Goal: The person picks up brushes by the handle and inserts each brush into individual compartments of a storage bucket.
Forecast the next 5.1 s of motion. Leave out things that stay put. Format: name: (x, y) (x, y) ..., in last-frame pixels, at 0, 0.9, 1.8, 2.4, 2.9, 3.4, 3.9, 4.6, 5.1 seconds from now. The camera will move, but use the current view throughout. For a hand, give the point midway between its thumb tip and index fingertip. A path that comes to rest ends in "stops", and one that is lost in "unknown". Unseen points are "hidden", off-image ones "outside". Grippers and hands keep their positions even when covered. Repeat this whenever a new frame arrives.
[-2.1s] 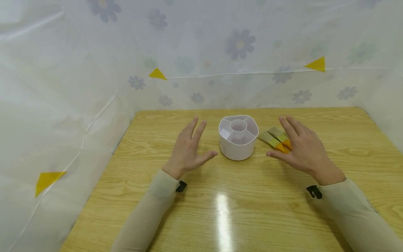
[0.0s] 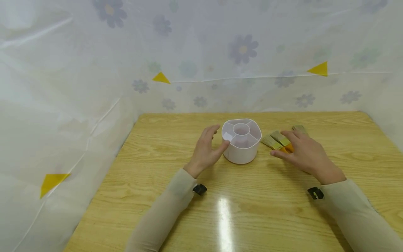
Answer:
right hand: (279, 143) (279, 146) (279, 148) (282, 150) (281, 151) (281, 153) (281, 152) (279, 150) (277, 152)

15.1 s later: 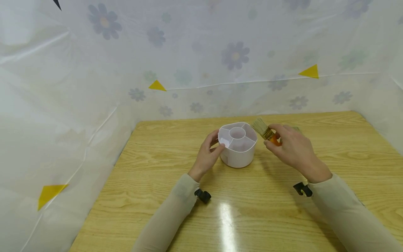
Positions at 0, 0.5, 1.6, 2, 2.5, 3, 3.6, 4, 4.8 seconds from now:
paintbrush with orange handle: (271, 137) (270, 136) (266, 133) (264, 131) (260, 129) (255, 127) (250, 123) (248, 122) (241, 118)
right hand: (269, 135) (268, 134) (264, 131) (261, 129) (258, 126) (253, 124) (248, 121) (245, 120) (239, 116)

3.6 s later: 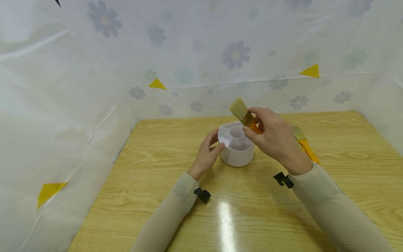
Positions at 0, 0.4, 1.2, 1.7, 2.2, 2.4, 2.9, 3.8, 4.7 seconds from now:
paintbrush with orange handle: (250, 122) (248, 122) (241, 118) (238, 116) (238, 116) (237, 117) (236, 119) (237, 125) (237, 128)
right hand: (248, 120) (246, 119) (239, 115) (236, 113) (236, 113) (235, 113) (235, 115) (234, 122) (235, 125)

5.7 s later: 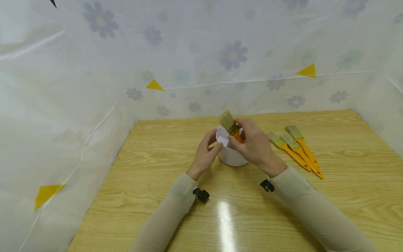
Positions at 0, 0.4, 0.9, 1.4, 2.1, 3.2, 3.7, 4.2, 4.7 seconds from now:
paintbrush with orange handle: (236, 133) (235, 135) (235, 138) (235, 139) (233, 141) stops
right hand: (233, 129) (233, 132) (232, 135) (232, 136) (231, 139) stops

